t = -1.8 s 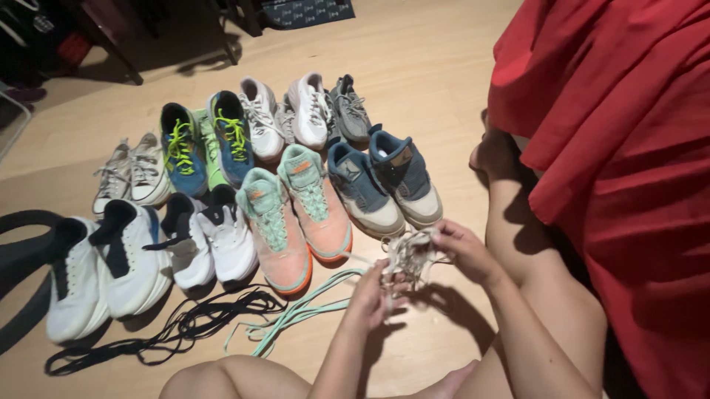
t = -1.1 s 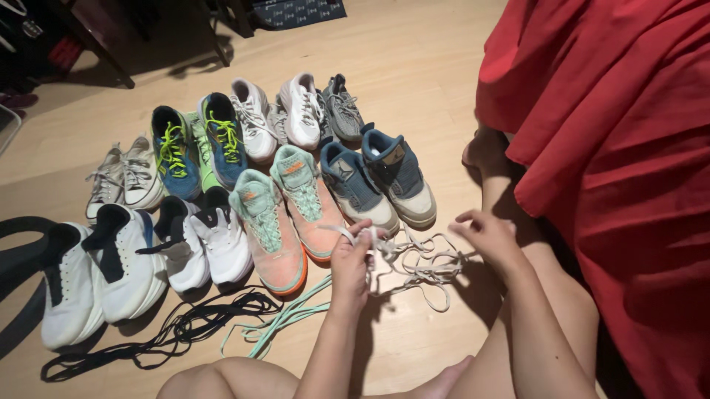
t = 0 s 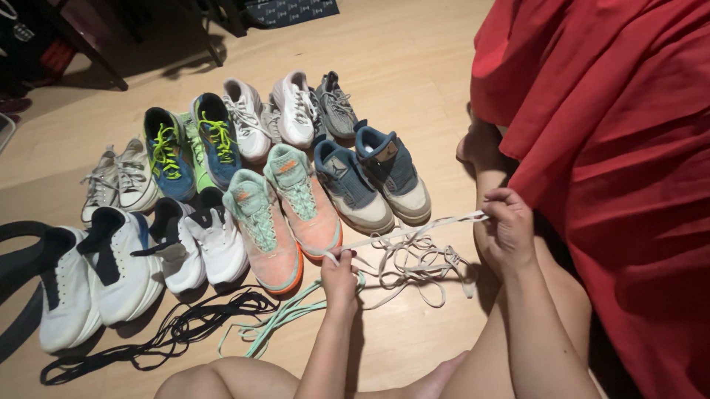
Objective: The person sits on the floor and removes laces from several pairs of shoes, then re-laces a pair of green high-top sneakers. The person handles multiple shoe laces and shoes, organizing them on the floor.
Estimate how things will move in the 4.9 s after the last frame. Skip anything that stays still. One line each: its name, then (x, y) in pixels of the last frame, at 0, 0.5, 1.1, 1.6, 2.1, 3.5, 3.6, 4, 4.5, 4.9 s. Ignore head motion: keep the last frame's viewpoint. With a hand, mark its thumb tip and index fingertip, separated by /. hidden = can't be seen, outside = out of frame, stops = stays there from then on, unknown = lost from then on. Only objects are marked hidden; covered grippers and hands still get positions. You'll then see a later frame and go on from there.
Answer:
bunch of beige shoelaces: (415, 257) (398, 265) (397, 276) (409, 284) (416, 265) (404, 284) (404, 284) (426, 268) (408, 285) (424, 264)
left hand: (348, 249)/(350, 248) (368, 231)/(378, 216) (387, 265)/(404, 253) (376, 239)/(397, 243) (377, 233)/(381, 218) (386, 240)/(412, 255) (386, 239)/(409, 248) (378, 237)/(397, 246) (354, 242)/(346, 240) (321, 274)/(307, 274)
right hand: (486, 203)/(491, 195) (399, 245)/(389, 239) (409, 229)/(384, 244) (396, 245)/(388, 253) (408, 301)/(407, 309) (391, 260)/(375, 242) (387, 259)/(374, 247) (384, 260)/(379, 265) (393, 274)/(393, 282) (419, 216)/(406, 230)

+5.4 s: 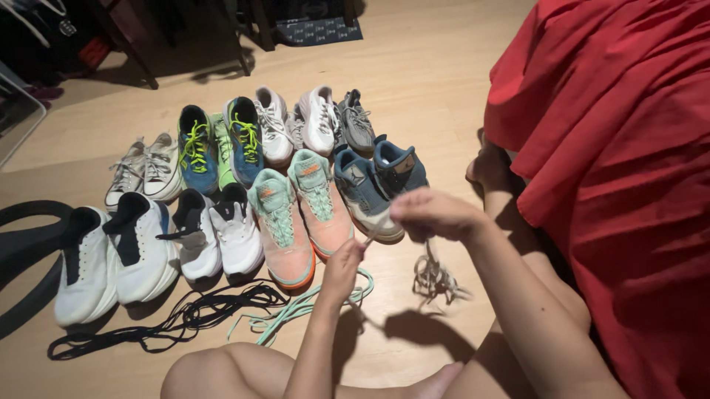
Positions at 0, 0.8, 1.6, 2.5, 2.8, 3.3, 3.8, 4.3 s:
bunch of beige shoelaces: (433, 272) (391, 245) (371, 237) (351, 232) (346, 280) (385, 230) (396, 251) (421, 255)
left hand: (362, 244)/(365, 254) (352, 251)/(349, 272) (327, 218)/(336, 242) (297, 198)/(305, 221) (353, 199)/(361, 216) (259, 218)/(276, 228) (356, 254)/(344, 247) (381, 275)/(379, 269)
right hand: (390, 213)/(394, 225) (467, 164)/(468, 159) (459, 205)/(459, 211) (454, 237)/(456, 227) (421, 255)/(415, 207) (418, 234)/(418, 242) (429, 224)/(428, 229) (462, 240)/(463, 229)

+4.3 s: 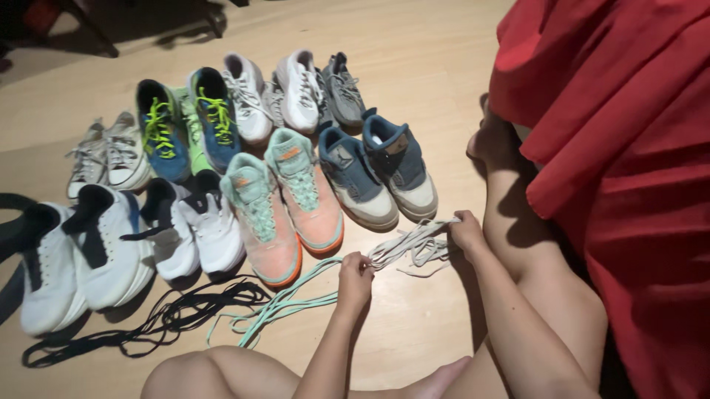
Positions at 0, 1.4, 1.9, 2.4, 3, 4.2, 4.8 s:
bunch of beige shoelaces: (413, 244) hidden hidden hidden hidden (488, 316) (488, 316)
blue running shoe with neon laces: (162, 131) (162, 131) (138, 104) (61, 109) (97, 146) stops
blue running shoe with neon laces: (215, 119) (186, 114) (141, 104) (33, 100) (191, 173) stops
green high-top sneaker: (192, 131) (192, 131) (192, 131) (192, 131) (192, 131) (226, 189) (356, 262)
green high-top sneaker: hidden (211, 135) (211, 135) (211, 135) (177, 122) (248, 180) (412, 278)
left hand: (371, 267)/(368, 261) (139, 189)/(125, 181) (119, 193)/(112, 189) (149, 199)/(128, 190) (151, 195)/(129, 186) (163, 244)/(161, 229) (353, 303)/(319, 264)
right hand: (455, 225)/(457, 213) (194, 98)/(217, 87) (167, 82)/(179, 82) (84, 77)/(97, 78) (157, 102)/(153, 67) (197, 132)/(194, 119) (384, 257)/(379, 254)

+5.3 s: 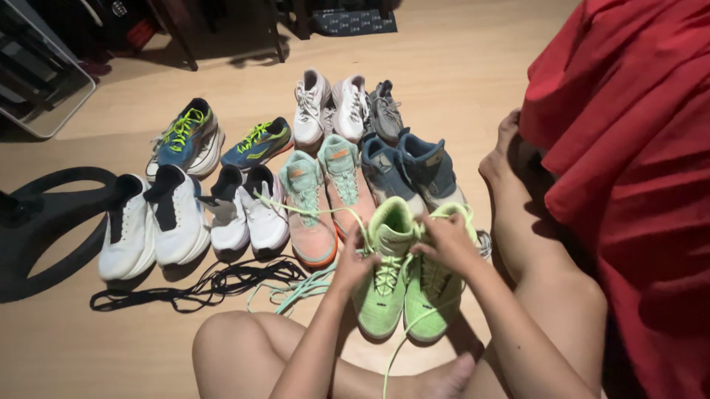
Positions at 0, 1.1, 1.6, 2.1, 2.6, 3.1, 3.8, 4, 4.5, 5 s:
light green shoelace: (383, 266) (388, 261) (393, 265) (395, 270) (386, 260) (313, 249) (393, 263) (413, 247) (405, 262) (413, 279)
left hand: (378, 255)/(363, 225) (351, 260)/(349, 247) (389, 268)/(388, 261) (393, 271)/(391, 269) (371, 261)/(375, 256) (239, 249)/(246, 240) (389, 279)/(392, 234) (393, 277)/(391, 237) (382, 264)/(390, 251) (377, 274)/(374, 264)
right hand: (417, 248)/(418, 223) (407, 272)/(412, 260) (403, 271)/(408, 258) (408, 267)/(409, 258) (404, 269)/(411, 253) (405, 270)/(410, 254) (403, 271)/(408, 269) (460, 252)/(456, 261) (424, 259)/(427, 262) (436, 289)/(447, 296)

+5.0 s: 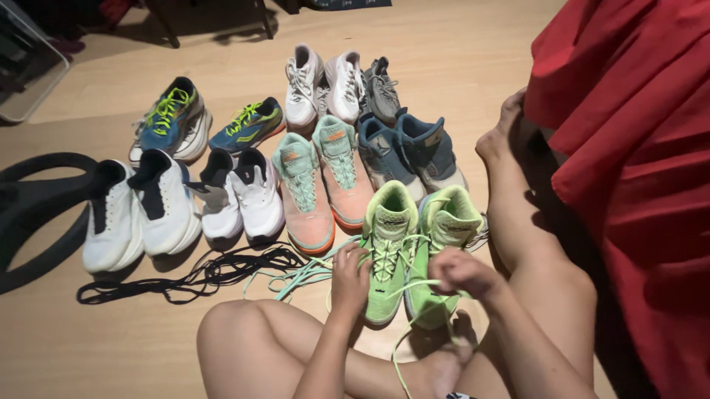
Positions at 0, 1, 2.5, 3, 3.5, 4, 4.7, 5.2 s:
light green shoelace: (408, 272) (389, 258) (355, 261) (382, 262) (360, 265) (380, 261) (410, 270) (432, 236)
left hand: (369, 261)/(366, 252) (384, 266)/(376, 264) (327, 250)/(324, 249) (374, 265)/(376, 262) (363, 268)/(346, 240) (380, 275)/(370, 247) (394, 268)/(399, 258) (371, 263)/(374, 255)
right hand: (433, 276)/(444, 282) (411, 263)/(403, 240) (416, 261)/(407, 240) (415, 261)/(406, 240) (391, 269)/(396, 260) (391, 265)/(393, 257) (443, 237)/(428, 241) (454, 230)/(443, 233)

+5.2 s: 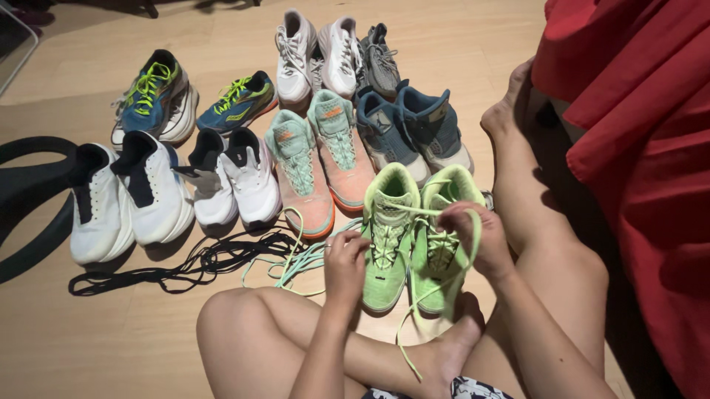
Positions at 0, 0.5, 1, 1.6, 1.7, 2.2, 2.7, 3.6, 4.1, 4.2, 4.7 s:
light green shoelace: (433, 219) (405, 256) (405, 245) (407, 247) (399, 252) (379, 247) (360, 244) (361, 252) (358, 237) (364, 256) (359, 248)
left hand: (368, 248)/(371, 240) (387, 258)/(386, 254) (391, 261)/(384, 252) (391, 258)/(387, 246) (392, 258)/(387, 247) (363, 239)/(374, 248) (333, 231)/(339, 237) (344, 246)/(343, 244) (374, 253)/(374, 252) (341, 240)/(340, 244) (347, 239)/(332, 225)
right hand: (455, 213)/(444, 216) (405, 257)/(392, 244) (396, 267)/(393, 246) (465, 215)/(461, 196) (435, 227)/(432, 213) (402, 267)/(393, 235) (410, 249)/(400, 238) (415, 246)/(405, 239) (417, 250)/(402, 239) (416, 249)/(403, 239) (386, 282)/(386, 262)

